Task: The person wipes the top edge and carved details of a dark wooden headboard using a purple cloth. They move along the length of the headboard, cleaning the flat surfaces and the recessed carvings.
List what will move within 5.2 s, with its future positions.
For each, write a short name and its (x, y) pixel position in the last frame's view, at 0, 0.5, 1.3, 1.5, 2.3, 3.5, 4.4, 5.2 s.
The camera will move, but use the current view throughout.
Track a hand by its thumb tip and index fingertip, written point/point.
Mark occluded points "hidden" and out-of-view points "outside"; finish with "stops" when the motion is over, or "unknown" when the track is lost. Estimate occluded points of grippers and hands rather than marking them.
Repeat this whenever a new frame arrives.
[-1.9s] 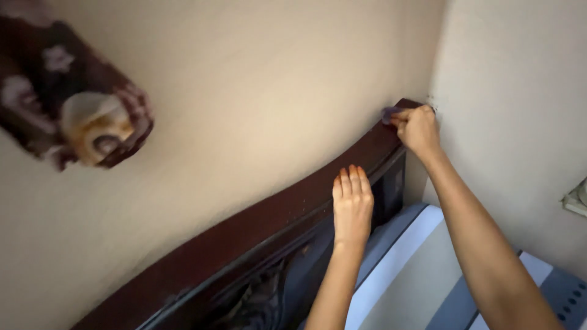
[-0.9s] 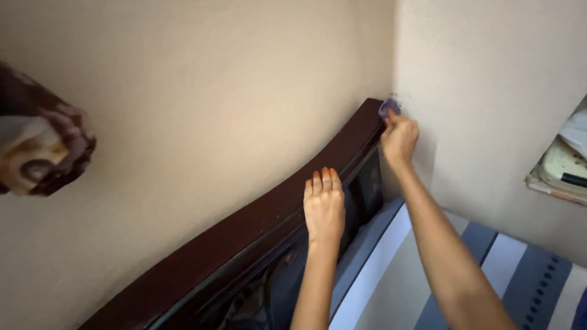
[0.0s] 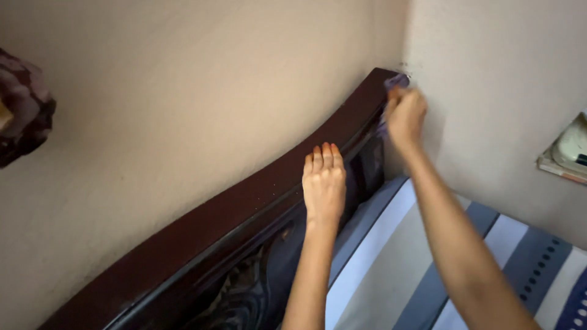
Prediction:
purple cloth: (394, 90) (383, 119) (392, 120) (373, 137) (226, 268) (170, 265) outside hidden
left hand: (335, 167)/(329, 144) (336, 162)/(330, 139) (262, 250)/(251, 206) (269, 254)/(257, 202) outside outside outside outside
right hand: (396, 97)/(397, 94) (378, 127)/(381, 119) (395, 113)/(394, 116) (367, 143)/(369, 139) (220, 268)/(223, 254) (185, 291)/(174, 282) outside outside

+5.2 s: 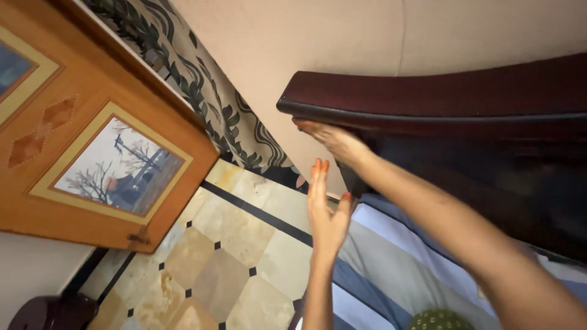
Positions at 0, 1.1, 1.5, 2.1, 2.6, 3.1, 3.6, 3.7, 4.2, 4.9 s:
purple cloth: hidden outside (371, 132) (337, 131) (546, 135) outside outside outside hidden hidden
left hand: (348, 195)/(327, 162) (519, 231)/(501, 178) (395, 204)/(372, 172) (357, 181)/(339, 162) (564, 213)/(509, 162) outside outside unknown
right hand: (325, 143)/(300, 126) (461, 185)/(436, 157) (362, 146)/(338, 126) (355, 141)/(334, 126) outside outside outside outside outside unknown

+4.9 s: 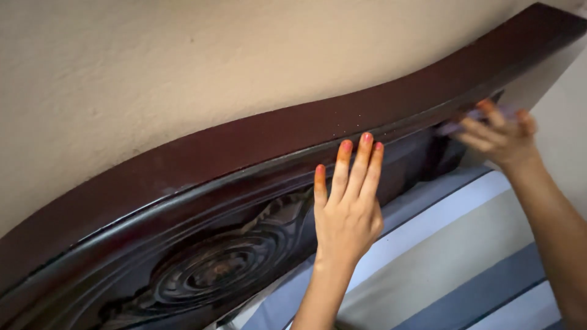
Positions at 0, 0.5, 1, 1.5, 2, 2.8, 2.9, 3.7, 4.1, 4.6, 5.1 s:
purple cloth: (477, 119) (514, 91) (437, 136) (435, 91) (472, 79) (509, 39) (470, 63) (359, 114) (120, 179) (216, 133) (173, 141)
left hand: (363, 190)/(375, 146) (371, 180)/(380, 128) (380, 181)/(383, 123) (391, 170)/(384, 121) (383, 142)/(381, 108) (389, 142)/(391, 107) (389, 140)/(390, 105) (112, 253)/(58, 234) (119, 259)/(63, 233) (117, 268)/(59, 235) (113, 274)/(52, 238)
right hand: (464, 132)/(459, 124) (540, 65)/(543, 50) (420, 152)/(428, 128) (442, 90)/(442, 74) (423, 91)/(423, 87) (476, 56)/(478, 44) (441, 76)/(442, 69) (351, 115)/(343, 112) (80, 213)/(108, 198) (195, 130)/(191, 122) (176, 149)/(161, 124)

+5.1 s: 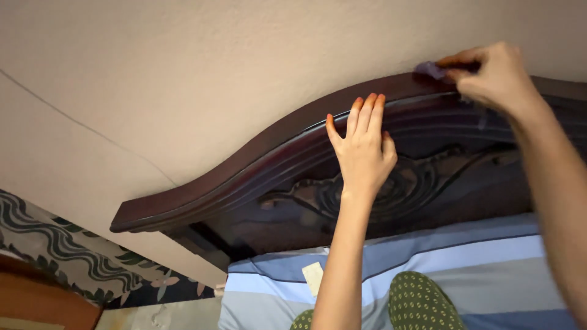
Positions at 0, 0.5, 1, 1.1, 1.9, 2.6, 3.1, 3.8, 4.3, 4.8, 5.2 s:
purple cloth: (440, 72) (437, 74) (391, 99) (407, 89) (398, 75) (380, 89) (326, 106) (375, 95) (307, 114) (280, 124) (187, 196)
left hand: (383, 134)/(380, 96) (383, 137)/(381, 95) (312, 140)/(293, 120) (310, 143)/(294, 124) (310, 148)/(296, 126) (317, 154)/(296, 129) (319, 157)/(294, 129) (320, 162)/(298, 125) (268, 197)/(241, 174) (196, 231)/(171, 213) (183, 239)/(168, 221)
right hand: (441, 76)/(436, 59) (446, 80)/(435, 65) (392, 106)/(390, 92) (410, 91)/(410, 81) (385, 91)/(391, 83) (373, 100)/(365, 95) (298, 127)/(295, 120) (343, 100)/(341, 96) (308, 131)/(300, 128) (285, 145)/(292, 146) (165, 219)/(165, 207)

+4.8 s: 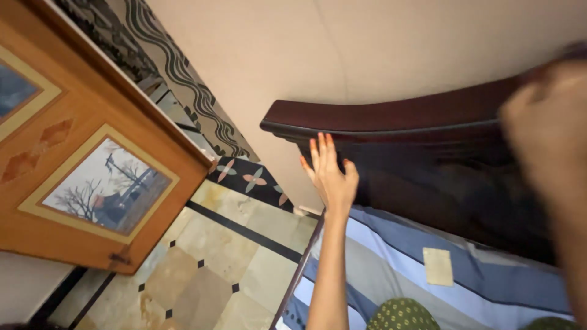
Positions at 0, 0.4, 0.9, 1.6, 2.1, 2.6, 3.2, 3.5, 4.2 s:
purple cloth: (555, 62) (341, 118) (287, 118) (410, 135) (312, 143) (317, 142) (538, 137) outside (320, 149)
left hand: (345, 162)/(327, 133) (322, 163)/(314, 138) (314, 188)/(306, 165) (346, 192)/(340, 168) (313, 188)/(302, 165) (333, 185)/(310, 162) (463, 194)/(456, 150) (482, 208)/(482, 164) (327, 196)/(314, 177)
right hand: (540, 99)/(548, 105) (310, 135)/(313, 121) (281, 144)/(265, 130) (412, 167)/(386, 147) (316, 155)/(309, 146) (324, 165)/(309, 147) (519, 152)/(510, 137) outside (324, 158)/(308, 143)

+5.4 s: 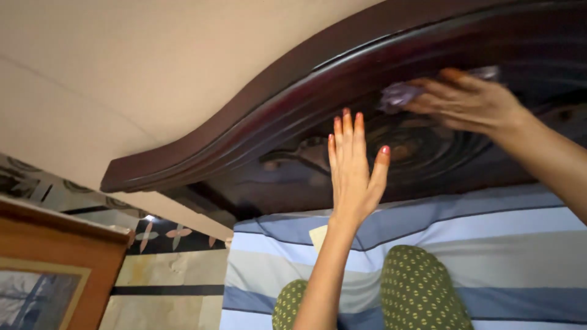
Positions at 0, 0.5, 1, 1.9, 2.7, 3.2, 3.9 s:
purple cloth: (417, 93) (410, 92) (527, 109) outside outside outside outside
left hand: (384, 149)/(355, 114) (399, 157)/(384, 119) (565, 149)/outside outside outside outside outside
right hand: (438, 106)/(405, 99) (414, 113)/(399, 101) (547, 113)/(533, 100) outside outside outside outside

